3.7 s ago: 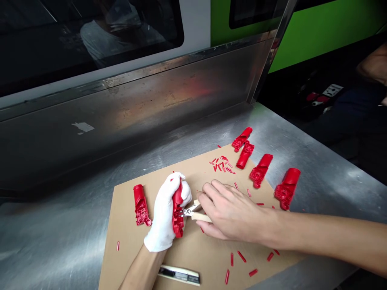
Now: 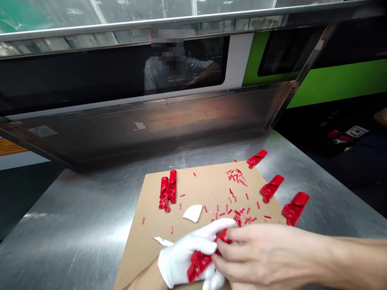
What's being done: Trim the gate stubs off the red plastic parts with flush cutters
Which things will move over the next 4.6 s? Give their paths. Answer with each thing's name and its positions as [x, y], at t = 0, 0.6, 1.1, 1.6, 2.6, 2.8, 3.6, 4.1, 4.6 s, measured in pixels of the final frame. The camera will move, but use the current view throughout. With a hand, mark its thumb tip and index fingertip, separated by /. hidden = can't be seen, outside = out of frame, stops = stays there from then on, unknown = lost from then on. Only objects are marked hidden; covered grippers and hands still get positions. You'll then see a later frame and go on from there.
flush cutters with cream handles: hidden [214, 222] [213, 220] [212, 215] [224, 203] [225, 202] [222, 202] [222, 208] [231, 221]
red plastic part: [206, 256] [192, 213] [196, 211] [199, 206] [219, 192] [220, 191] [218, 192] [219, 198] [224, 213]
right hand: [237, 276]/[231, 271] [214, 231]/[225, 214] [211, 225]/[222, 213] [212, 219]/[225, 213] [226, 206]/[235, 203] [226, 204]/[235, 202] [221, 207]/[232, 200] [224, 212]/[233, 208] [248, 226]/[241, 222]

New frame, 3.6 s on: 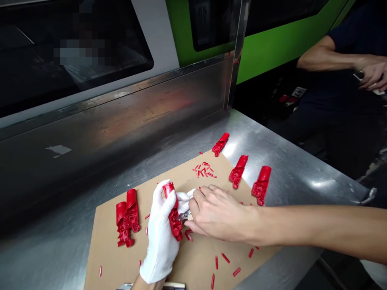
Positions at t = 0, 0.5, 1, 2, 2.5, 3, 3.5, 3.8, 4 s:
flush cutters with cream handles: [187, 215] [191, 221] [199, 235] [182, 257] [184, 251] [185, 251] [196, 235] [205, 258] [210, 255]
red plastic part: [174, 212] [177, 217] [187, 232] [175, 226] [172, 227] [172, 234] [173, 242] [166, 261] [166, 271]
left hand: [177, 192]/[176, 191] [180, 195]/[178, 194] [194, 205]/[184, 193] [176, 210]/[173, 195] [171, 209]/[176, 200] unknown
right hand: [187, 222]/[199, 207] [194, 224]/[202, 216] [218, 234]/[210, 232] [193, 245]/[189, 250] [184, 247]/[184, 249] [187, 251]/[191, 249] [191, 244]/[190, 237] [189, 261]/[196, 264] [191, 260]/[201, 263]

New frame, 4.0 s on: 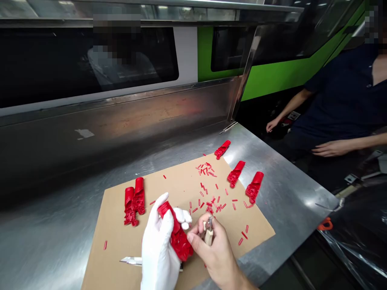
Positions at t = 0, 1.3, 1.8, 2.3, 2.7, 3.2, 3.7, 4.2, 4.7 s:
flush cutters with cream handles: [209, 230] [208, 244] [215, 234] [218, 257] [217, 242] [214, 205] [239, 150] [217, 152] [205, 196]
red plastic part: [177, 232] [186, 226] [191, 229] [190, 236] [188, 236] [169, 236] [161, 206] [146, 185] [142, 196]
red plastic part: [223, 149] [223, 149] [223, 149] [223, 149] [223, 149] [223, 149] [223, 149] [222, 145] [186, 188]
left hand: [175, 208]/[168, 196] [190, 195]/[184, 191] [195, 200]/[191, 193] [190, 201]/[195, 204] [186, 205]/[181, 194] [155, 198]/[161, 190] [164, 180]/[160, 173] [160, 188]/[162, 185] [155, 188]/[168, 184]
right hand: [193, 233]/[201, 235] [209, 237]/[208, 242] [205, 232]/[209, 238] [207, 246]/[210, 258] [201, 234]/[209, 244] [214, 205]/[212, 207] [234, 153]/[237, 150] [215, 156]/[218, 150] [193, 205]/[197, 193]

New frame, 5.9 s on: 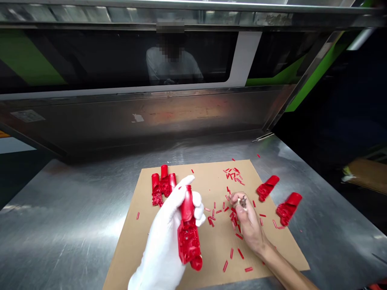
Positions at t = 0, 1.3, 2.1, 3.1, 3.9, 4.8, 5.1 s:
flush cutters with cream handles: hidden [215, 200] [210, 209] [211, 210] [210, 208] [209, 208] [207, 209]
red plastic part: [189, 229] [206, 193] [205, 201] stops
left hand: [183, 188]/[192, 178] [202, 174]/[202, 172] [204, 180]/[202, 174] stops

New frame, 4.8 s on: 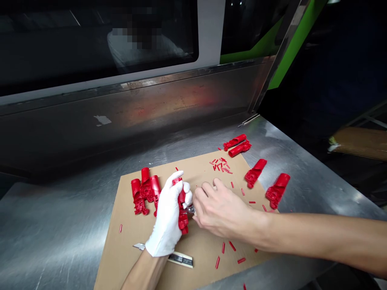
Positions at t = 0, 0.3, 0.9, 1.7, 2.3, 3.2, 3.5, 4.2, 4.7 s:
flush cutters with cream handles: [192, 210] [191, 211] [195, 213] [205, 234] [174, 262] [187, 252] [190, 245] [193, 266] [188, 264]
red plastic part: [182, 207] [179, 207] [185, 209] [164, 227] [167, 240] [166, 250] [160, 249] [162, 255] [153, 260]
left hand: [185, 181]/[184, 174] [183, 181]/[182, 174] [191, 183]/[188, 177] [165, 190]/[170, 184] [167, 198]/[173, 193] [162, 207]/[171, 207] [155, 207]/[164, 203] [159, 210]/[162, 208] [149, 214]/[155, 212]
right hand: [195, 211]/[203, 204] [193, 212]/[202, 204] [197, 218]/[209, 211] [203, 238]/[196, 234] [182, 247]/[175, 260] [190, 252]/[182, 258] [184, 250]/[181, 250] [185, 266]/[185, 271] [176, 270]/[176, 267]

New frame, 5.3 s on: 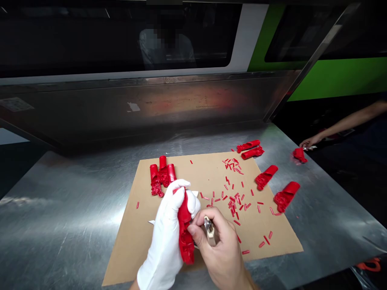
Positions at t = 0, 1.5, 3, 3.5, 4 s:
flush cutters with cream handles: [209, 230] [225, 206] [197, 226] [203, 216] [208, 212]
red plastic part: [185, 226] [162, 224] [177, 218] [187, 208] [192, 203]
left hand: [183, 190]/[189, 192] [160, 184]/[164, 199] [176, 180]/[180, 185] [185, 173]/[187, 183] [188, 170]/[193, 176]
right hand: [193, 227]/[197, 230] [232, 197]/[214, 197] [205, 225]/[206, 209] [205, 218]/[213, 211] [214, 212]/[215, 203]

